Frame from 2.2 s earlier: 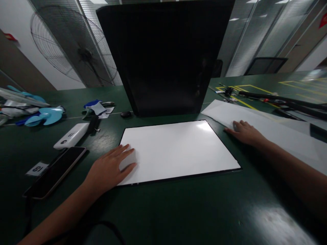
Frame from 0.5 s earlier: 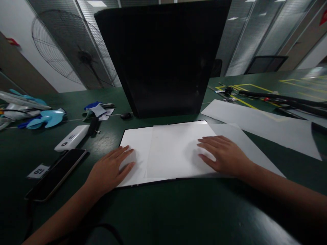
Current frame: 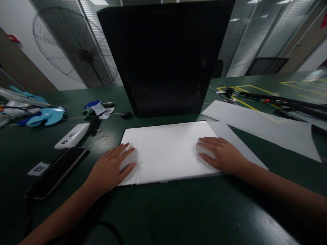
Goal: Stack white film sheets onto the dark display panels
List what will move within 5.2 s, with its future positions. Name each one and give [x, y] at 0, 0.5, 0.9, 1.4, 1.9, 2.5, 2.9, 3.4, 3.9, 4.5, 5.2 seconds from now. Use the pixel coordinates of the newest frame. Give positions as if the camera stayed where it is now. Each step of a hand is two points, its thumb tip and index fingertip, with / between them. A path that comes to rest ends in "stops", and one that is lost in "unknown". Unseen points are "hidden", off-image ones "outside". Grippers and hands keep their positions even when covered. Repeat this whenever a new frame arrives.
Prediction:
translucent white film sheet: [193, 150] [183, 153] [175, 152] [169, 152] stops
white film sheet: [263, 125] [263, 125] [263, 125] [263, 125] [263, 125] [263, 125] [263, 125] [272, 129] [268, 127] [250, 127] [222, 138]
left hand: [134, 164]/[133, 149] [133, 168]/[139, 157] [132, 162]/[133, 153] [128, 158]/[126, 152] [126, 157]/[121, 151] [126, 156]/[123, 150] [127, 156]/[124, 150] stops
right hand: [200, 154]/[196, 144] [200, 158]/[193, 142] [205, 144]/[201, 138] [204, 147]/[199, 139] [204, 152]/[196, 143] [212, 142]/[205, 132] [231, 127]/[236, 125] [231, 127]/[235, 126] [241, 124]/[241, 123] [225, 134]/[228, 138] [216, 160]/[222, 160]

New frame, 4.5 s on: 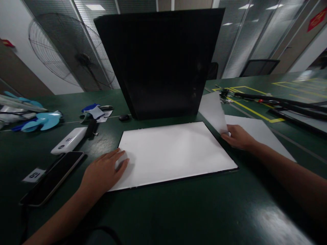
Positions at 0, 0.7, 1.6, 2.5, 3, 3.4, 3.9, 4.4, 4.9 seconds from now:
white film sheet: [240, 127] [214, 138] [187, 149] [176, 152] [168, 152] stops
left hand: [126, 159]/[124, 153] [125, 160]/[124, 153] [127, 160]/[127, 150] [131, 166]/[132, 162] [127, 161]/[121, 164] [128, 163]/[127, 152] [127, 162]/[127, 155] stops
right hand: [221, 134]/[225, 138] [213, 159]/[219, 159] [198, 183]/[187, 171] [208, 142]/[202, 140] [206, 149]/[198, 144] [206, 153]/[196, 143] [205, 153]/[195, 143] [205, 169]/[190, 151] [202, 180]/[185, 159]

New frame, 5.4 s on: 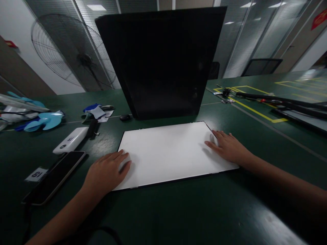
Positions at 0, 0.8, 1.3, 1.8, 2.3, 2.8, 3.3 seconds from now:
left hand: [128, 162]/[128, 156] [126, 162]/[126, 156] [126, 163]/[125, 155] [125, 162]/[125, 155] [137, 178]/[139, 160] [137, 182]/[145, 174] [127, 184]/[138, 181]
right hand: [204, 143]/[210, 132] [226, 126]/[217, 124] [226, 126]/[221, 126] [218, 130]/[213, 122] [213, 134]/[210, 130] [213, 135]/[210, 131] [217, 133]/[215, 133]

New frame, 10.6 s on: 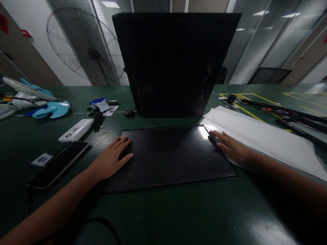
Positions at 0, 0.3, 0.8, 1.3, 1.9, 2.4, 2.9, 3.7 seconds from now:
stack of white and clear film sheets: [263, 140] [263, 140] [263, 140] [262, 141] [258, 136] [262, 137] [279, 154] hidden
left hand: [132, 154]/[129, 141] [127, 150]/[121, 140] [126, 150]/[125, 144] [126, 151]/[125, 144] [125, 150]/[124, 144] stops
right hand: [218, 144]/[209, 133] [216, 141]/[208, 132] [227, 157]/[219, 142] [227, 144]/[220, 134] [234, 136]/[235, 124] [237, 146]/[240, 134] [238, 153]/[253, 144] unknown

